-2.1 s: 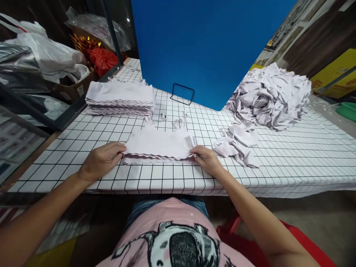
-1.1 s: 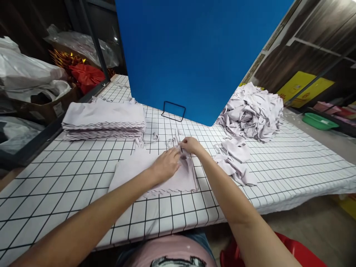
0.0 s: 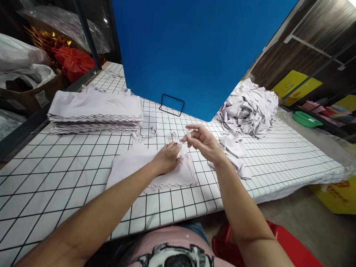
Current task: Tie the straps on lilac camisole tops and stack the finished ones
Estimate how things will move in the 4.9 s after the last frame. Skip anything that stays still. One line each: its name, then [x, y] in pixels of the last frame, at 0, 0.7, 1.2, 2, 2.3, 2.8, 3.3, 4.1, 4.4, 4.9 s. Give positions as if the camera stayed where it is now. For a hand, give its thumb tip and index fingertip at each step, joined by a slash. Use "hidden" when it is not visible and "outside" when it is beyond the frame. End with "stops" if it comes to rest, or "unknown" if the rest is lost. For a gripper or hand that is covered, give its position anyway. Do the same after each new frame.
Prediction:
lilac camisole top: [150, 169] [152, 167] [153, 169] [154, 169] [155, 169] [156, 170] [157, 170] [158, 171] [157, 173] [156, 175]
left hand: [181, 157]/[182, 150] [178, 149]/[183, 148] [188, 153]/[185, 150] [185, 151]/[180, 153] [181, 145]/[178, 147] [181, 149]/[178, 148] [179, 147]/[177, 147] [172, 153]/[171, 153] [171, 160]/[166, 159] [170, 157]/[167, 161]
right hand: [190, 138]/[186, 130] [186, 169]/[179, 162] [191, 155]/[185, 147] [181, 134]/[178, 131] [180, 142]/[178, 139] [179, 145]/[179, 145] [181, 144]/[180, 145] [175, 148]/[175, 150] [172, 150]/[172, 152] [169, 154]/[169, 155]

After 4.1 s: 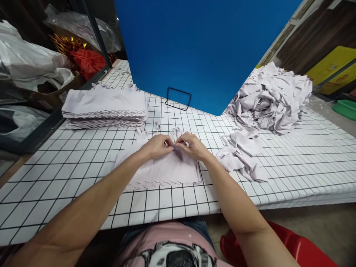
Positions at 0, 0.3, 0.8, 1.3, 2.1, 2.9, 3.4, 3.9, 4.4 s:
lilac camisole top: [159, 167] [157, 169] [156, 171] [158, 171] [149, 161] [154, 164] [157, 167] [152, 169] [149, 168]
left hand: [173, 149]/[172, 149] [172, 156]/[168, 155] [172, 153]/[168, 157] [171, 154]/[169, 157] [176, 158]/[181, 151] [186, 173]/[191, 158] [147, 150]/[154, 146] [147, 152]/[153, 149] [148, 152]/[155, 146]
right hand: [176, 144]/[176, 146] [174, 146]/[174, 148] [170, 150]/[170, 151] [170, 151]/[171, 153] [180, 127]/[179, 126] [180, 127]/[180, 125] [152, 131]/[151, 134] [142, 136]/[150, 139] [150, 152]/[155, 158]

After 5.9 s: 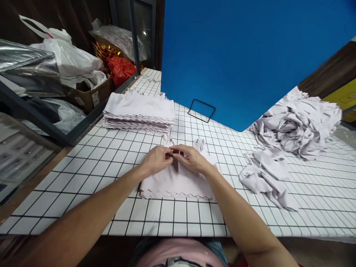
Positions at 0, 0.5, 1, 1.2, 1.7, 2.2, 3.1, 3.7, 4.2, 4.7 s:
left hand: [172, 157]/[171, 162] [171, 156]/[170, 161] [178, 167]/[175, 174] [176, 165]/[174, 171] [167, 162]/[166, 159] [171, 163]/[167, 161] [170, 162]/[165, 165] [169, 162]/[166, 165] stops
right hand: [175, 154]/[169, 151] [176, 152]/[178, 153] [178, 149]/[179, 156] [180, 147]/[181, 148] [174, 158]/[172, 159] [175, 156]/[175, 158] [171, 158]/[172, 160] [171, 157]/[172, 160] [171, 159]/[172, 162] [171, 156]/[171, 159]

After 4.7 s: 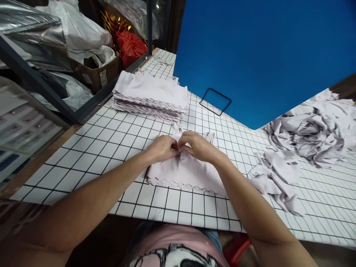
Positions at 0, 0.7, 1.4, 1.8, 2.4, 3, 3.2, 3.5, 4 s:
lilac camisole top: [185, 170] [187, 169] [195, 169] [200, 173] [199, 174] [202, 93] outside [154, 66] [151, 75]
left hand: [179, 152]/[177, 153] [180, 152]/[175, 154] [160, 163]/[151, 162] [164, 165]/[153, 161] [168, 172]/[163, 165] [126, 79]/[133, 75] [109, 9]/[119, 6] [125, 59]/[127, 62] [119, 81]/[120, 82]
right hand: [182, 146]/[180, 149] [181, 121]/[178, 115] [229, 179]/[234, 184] [233, 180]/[236, 186] [224, 179]/[230, 187] [244, 99]/[238, 99] [232, 48]/[230, 48] [187, 78]/[187, 78] [182, 96]/[183, 99]

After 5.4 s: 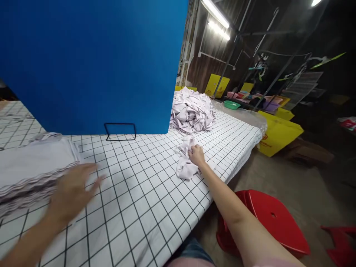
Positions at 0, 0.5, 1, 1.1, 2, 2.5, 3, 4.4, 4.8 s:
lilac camisole top: [187, 162] [180, 186] [192, 226] [188, 255] [156, 262] [158, 261] [169, 247] hidden hidden
left hand: [106, 178]/[108, 169] [130, 201]/[129, 204] [137, 199]/[136, 202] [114, 209]/[116, 208] [132, 225]/[135, 224] [169, 197]/[159, 184] [166, 191]/[167, 190] unknown
right hand: [190, 150]/[190, 150] [195, 152]/[196, 151] [197, 170]/[199, 175] [196, 172]/[197, 175] [166, 194]/[169, 198] [166, 187]/[171, 189] [175, 180]/[178, 183] [183, 157]/[181, 159] [155, 171]/[164, 162]

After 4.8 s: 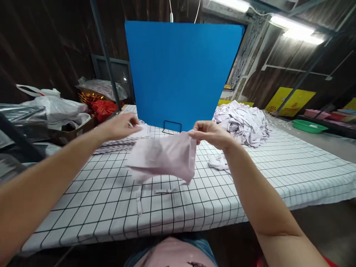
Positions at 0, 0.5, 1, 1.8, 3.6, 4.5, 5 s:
lilac camisole top: [162, 157] [162, 149] [159, 124] [166, 176] [163, 173] [163, 178] [164, 178]
left hand: [147, 131]/[140, 129] [175, 122]/[170, 126] unknown
right hand: [189, 134]/[195, 136] [169, 152]/[166, 143] [189, 128]/[190, 129] [200, 192]/[201, 192] [193, 167]/[188, 157] [194, 174]/[198, 178] [188, 170]/[194, 175]

